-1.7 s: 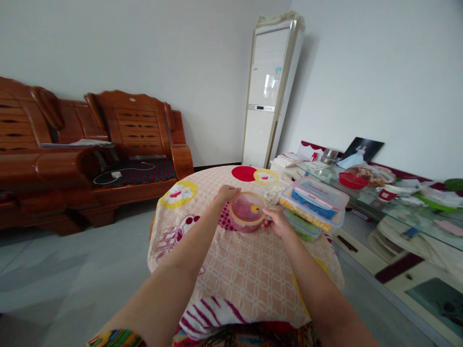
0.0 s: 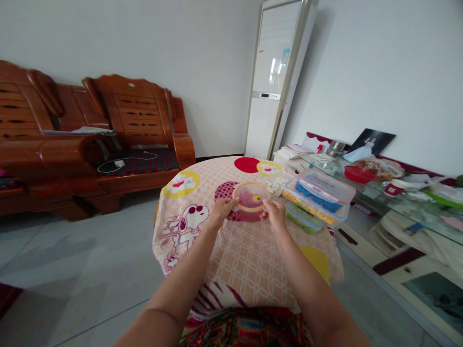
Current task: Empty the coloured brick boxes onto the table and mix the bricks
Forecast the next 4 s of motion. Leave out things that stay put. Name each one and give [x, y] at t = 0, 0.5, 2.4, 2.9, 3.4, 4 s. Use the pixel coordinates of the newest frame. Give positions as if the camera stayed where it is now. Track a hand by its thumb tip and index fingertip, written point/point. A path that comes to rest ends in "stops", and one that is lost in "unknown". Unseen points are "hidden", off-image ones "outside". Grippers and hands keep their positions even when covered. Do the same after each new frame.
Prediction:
round clear plastic tub: [250, 206] [249, 205] [248, 168] [246, 165] [249, 165] [251, 166]
round orange-rimmed lid: [251, 196] [208, 165] [212, 175] stops
left hand: [239, 197]/[234, 209] [205, 168]/[201, 178] [228, 184]/[235, 182] unknown
right hand: [264, 199]/[267, 209] [262, 199]/[266, 200] [262, 188]/[267, 170] [260, 186]/[265, 170] [260, 190]/[259, 190] [264, 194]/[259, 194]

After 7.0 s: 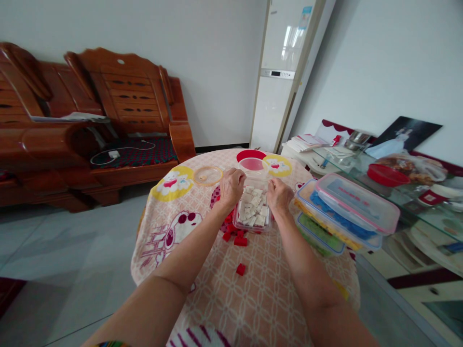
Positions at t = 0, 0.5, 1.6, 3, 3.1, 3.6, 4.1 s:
small square clear box: [253, 206] [253, 205] [249, 206] [262, 183] [266, 179] [271, 184] [263, 181]
white toy bricks: [252, 207] [254, 206] [249, 203] [260, 184] [264, 181] [267, 191] [251, 202]
left hand: [243, 177]/[244, 181] [246, 180]/[245, 175] [233, 189]/[232, 180] [243, 192]/[245, 192] [254, 205]/[255, 203] [251, 209]/[249, 194] [237, 187]/[239, 181]
right hand: [270, 181]/[268, 185] [274, 181]/[270, 182] [266, 189]/[265, 187] [274, 188]/[270, 179] [277, 184]/[272, 177] [269, 194]/[268, 195] [260, 196]/[260, 197]

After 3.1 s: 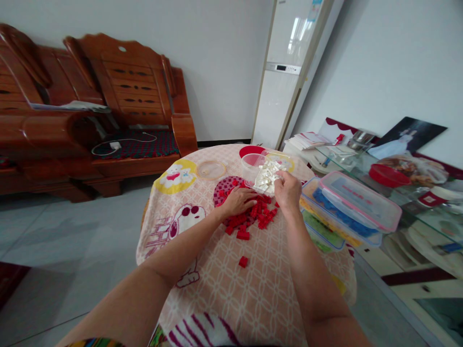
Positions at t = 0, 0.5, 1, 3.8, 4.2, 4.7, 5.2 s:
small square clear box: [271, 175] [275, 180] [268, 177] [213, 158] [214, 164] stops
white toy bricks: [268, 177] [270, 187] [254, 198] [263, 191] stops
medium rectangular clear box: [353, 209] [353, 209] [353, 209] [351, 206] [335, 210] [280, 227] [268, 237]
pink-rimmed rectangular lid: [360, 200] [360, 200] [360, 200] [356, 199] [335, 202] [279, 222] [267, 233]
blue toy bricks: [347, 211] [347, 211] [347, 211] [345, 209] [336, 205] [280, 223] [268, 234]
left hand: [256, 201]/[257, 199] [254, 205]/[252, 189] [241, 182]/[242, 177] [223, 162]/[218, 152] [318, 201]/[309, 205] [270, 218]/[258, 212] [257, 223]/[248, 222]
right hand: [281, 180]/[276, 174] [272, 190]/[271, 192] [264, 192]/[263, 193] [397, 192]/[392, 189] [364, 206]/[368, 200] [302, 208]/[302, 215] [286, 221]/[293, 230]

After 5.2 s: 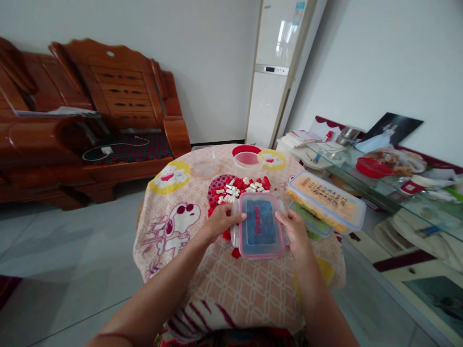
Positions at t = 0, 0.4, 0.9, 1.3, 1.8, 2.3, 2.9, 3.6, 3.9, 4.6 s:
small square clear box: [205, 160] [205, 160] [205, 160] [205, 160] [205, 160] [205, 160] [196, 157] [268, 160] [268, 160] [272, 159]
medium rectangular clear box: [260, 227] [261, 232] [260, 233] [260, 232] [257, 232] [257, 233] [257, 233] [257, 233] [257, 233] [249, 200]
pink-rimmed rectangular lid: [259, 225] [260, 228] [260, 229] [259, 226] [202, 146] [167, 152] [157, 155] [195, 166] [199, 164] [199, 164]
blue toy bricks: [260, 225] [260, 229] [260, 231] [260, 231] [256, 232] [256, 233] [256, 233] [256, 233] [256, 233] [248, 197]
left hand: [248, 215]/[241, 215] [261, 194]/[247, 200] [257, 196]/[248, 196] [253, 191]/[247, 193] [186, 146]/[184, 146] [149, 165]/[149, 163] [142, 168]/[146, 168] [189, 170]/[183, 171] [185, 173]/[180, 170] [234, 185]/[235, 175]
right hand: [276, 212]/[283, 220] [276, 213]/[283, 220] [275, 255]/[274, 252] [278, 249]/[276, 241] [284, 240]/[280, 233] [296, 216]/[296, 211] [211, 175]/[211, 175] [271, 172]/[271, 172] [269, 174]/[269, 174] unknown

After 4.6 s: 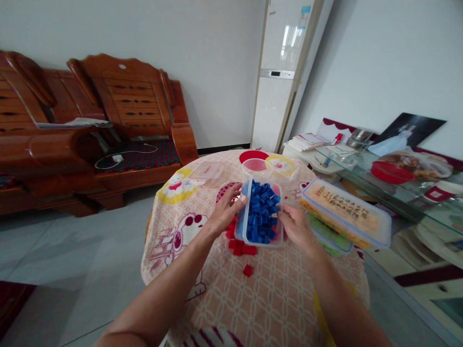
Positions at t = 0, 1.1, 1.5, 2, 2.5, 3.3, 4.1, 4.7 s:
medium rectangular clear box: [261, 213] [254, 168] [299, 146] [325, 158] [320, 168] [310, 185] stops
left hand: [246, 197]/[245, 186] [258, 186]/[259, 155] [295, 159]/[283, 139] [317, 162]/[310, 148] unknown

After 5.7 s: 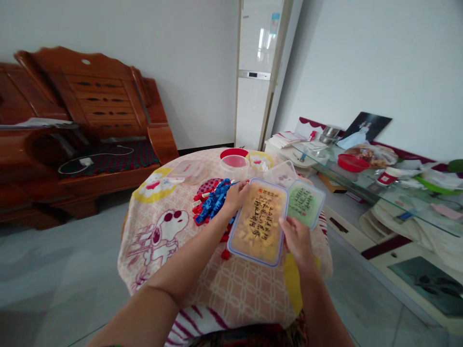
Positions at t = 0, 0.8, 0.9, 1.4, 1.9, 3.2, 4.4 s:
blue toy bricks: [215, 203] [215, 203] [215, 203] [215, 203] [215, 203] [215, 203] [232, 204]
large clear box of yellow bricks: [259, 226] [248, 231] [248, 228] [248, 227] [249, 226] [244, 231] [275, 212]
blue-rimmed lid with black writing: [259, 221] [248, 227] [247, 225] [247, 224] [248, 221] [218, 178] [193, 173]
left hand: [248, 185]/[248, 192] [242, 186]/[237, 193] [243, 183]/[239, 190] [254, 183]/[237, 188] [254, 180]/[245, 184] [196, 170]/[194, 162] [238, 208]/[240, 199]
right hand: [282, 218]/[279, 222] [269, 213]/[277, 225] [268, 211]/[277, 224] [266, 208]/[277, 219] [271, 216]/[276, 230] [262, 225]/[259, 220] [293, 214]/[292, 205]

